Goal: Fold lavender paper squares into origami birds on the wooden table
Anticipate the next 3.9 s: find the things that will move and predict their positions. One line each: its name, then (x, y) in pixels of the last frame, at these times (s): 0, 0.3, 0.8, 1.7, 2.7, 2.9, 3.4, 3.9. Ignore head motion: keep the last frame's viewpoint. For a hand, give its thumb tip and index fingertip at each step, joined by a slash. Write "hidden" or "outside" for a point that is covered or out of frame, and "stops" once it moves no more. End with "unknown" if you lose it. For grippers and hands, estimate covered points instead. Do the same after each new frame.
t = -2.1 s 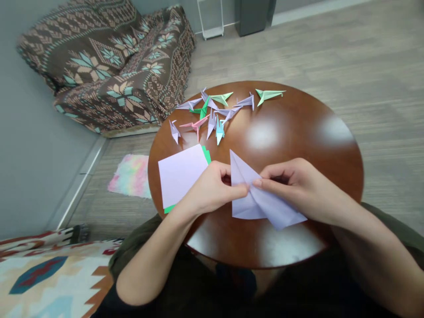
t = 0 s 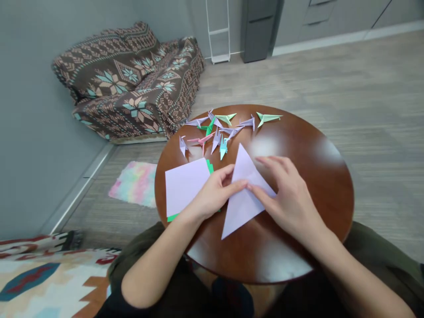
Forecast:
partly folded lavender paper: (244, 193) (251, 195) (238, 190) (242, 172) (243, 181) (233, 172) (237, 173) (243, 179)
left hand: (254, 185)/(251, 173) (247, 194)/(248, 179) (228, 173)/(229, 187) (228, 174)/(224, 160) (237, 167)/(246, 161) (221, 162)/(231, 153) (222, 163)/(236, 162) (239, 172)/(239, 160)
right hand: (250, 185)/(254, 165) (251, 184)/(256, 191) (256, 178)/(264, 191) (260, 177)/(263, 164) (246, 176)/(243, 166) (237, 192)/(230, 177) (243, 188)/(229, 181) (247, 177)/(238, 174)

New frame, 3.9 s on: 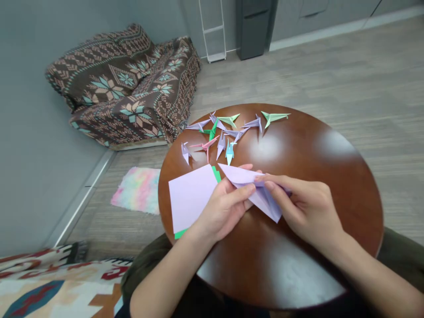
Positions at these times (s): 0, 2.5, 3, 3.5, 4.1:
partly folded lavender paper: (260, 191) (286, 226) (280, 225) (268, 220) (267, 219)
left hand: (256, 185)/(252, 169) (269, 212)/(260, 211) (266, 203)/(247, 191) (253, 185)/(244, 186) (259, 194)/(250, 202)

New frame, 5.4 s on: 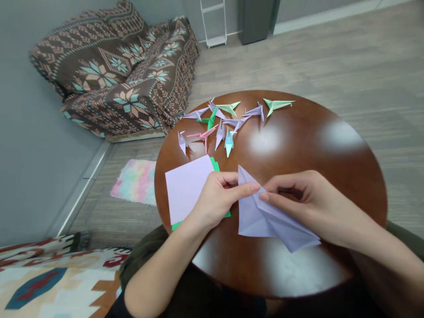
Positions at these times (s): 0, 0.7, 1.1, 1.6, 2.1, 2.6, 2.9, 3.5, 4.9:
partly folded lavender paper: (269, 216) (268, 216) (267, 213) (264, 213) (269, 214) (272, 218) (274, 221) (275, 233) (278, 231)
left hand: (261, 188)/(256, 192) (252, 175)/(252, 182) (256, 178)/(247, 191) (261, 190)/(257, 193) (266, 199)/(261, 200) (262, 206)/(259, 205) (260, 210)/(254, 210) (255, 213)/(254, 213) (262, 205)/(258, 205)
right hand: (257, 202)/(265, 214) (256, 198)/(267, 214) (257, 197)/(267, 212) (261, 201)/(268, 215) (265, 200)/(272, 215) (265, 203)/(274, 217) (264, 207)/(272, 219) (263, 216)/(277, 231) (263, 213)/(278, 226)

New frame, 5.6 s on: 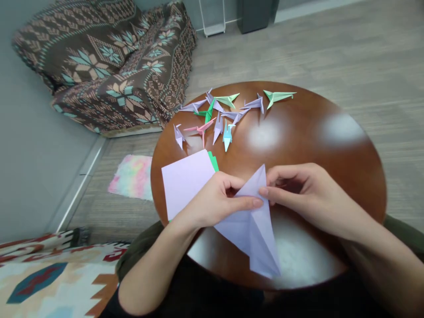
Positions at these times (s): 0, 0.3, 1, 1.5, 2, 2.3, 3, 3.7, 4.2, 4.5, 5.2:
partly folded lavender paper: (254, 223) (254, 222) (259, 229) (255, 235) (252, 230) (249, 239) (271, 216) (278, 225) (279, 227) (281, 230) (281, 231)
left hand: (269, 208)/(262, 206) (278, 204)/(267, 209) (279, 207)/(272, 214) (280, 217)/(260, 220) (278, 213)/(255, 216) (278, 221)/(255, 222) (255, 184)/(246, 187) (230, 182)/(229, 184) (241, 194)/(237, 196) (235, 191)/(231, 191) (215, 175)/(217, 178)
right hand: (256, 195)/(265, 202) (258, 194)/(273, 206) (252, 200)/(277, 207) (263, 176)/(282, 191) (258, 200)/(275, 207) (263, 196)/(273, 201) (255, 201)/(268, 208) (263, 212)/(277, 221) (261, 216)/(276, 222) stops

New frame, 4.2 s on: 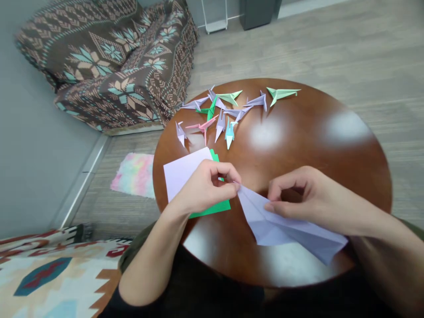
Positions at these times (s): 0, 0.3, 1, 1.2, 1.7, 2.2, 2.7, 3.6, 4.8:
partly folded lavender paper: (282, 224) (284, 228) (284, 229) (270, 194) (255, 189) (258, 201) (257, 201) (264, 195) (267, 228)
left hand: (244, 192)/(239, 193) (237, 188)/(233, 188) (217, 172)/(219, 175) (246, 179)/(245, 184) (267, 188)/(261, 169) (261, 176)/(253, 188) (254, 170)/(246, 186) (247, 160)/(260, 173) (275, 201)/(256, 221)
right hand: (264, 214)/(278, 220) (265, 215)/(279, 221) (264, 213)/(277, 219) (266, 176)/(278, 190) (267, 176)/(266, 181) (263, 179)/(286, 187) (263, 176)/(282, 191) (271, 163)/(293, 187) (301, 139)/(303, 158)

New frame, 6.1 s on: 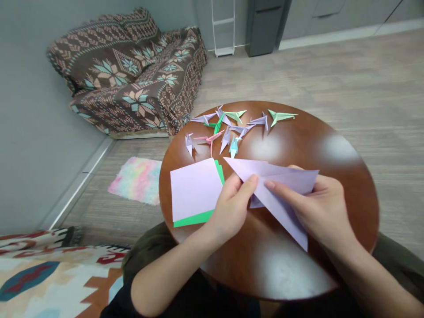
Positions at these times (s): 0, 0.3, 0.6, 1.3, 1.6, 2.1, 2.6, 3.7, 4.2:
partly folded lavender paper: (275, 192) (257, 204) (242, 208) (230, 228) (229, 232) (229, 234) (233, 236) (238, 231) (243, 227)
left hand: (262, 175)/(267, 170) (239, 161)/(252, 169) (253, 166)/(252, 187) (252, 240)/(255, 241) (259, 232)/(257, 239) (263, 231)/(259, 238) (269, 226)/(266, 233) (273, 201)/(268, 229) (276, 208)/(276, 221)
right hand: (265, 183)/(269, 186) (267, 196)/(244, 181) (245, 248)/(232, 200) (259, 225)/(264, 225) (254, 217)/(264, 223) (253, 217)/(265, 220) (261, 190)/(271, 183) (264, 196)/(273, 208) (260, 199)/(271, 208)

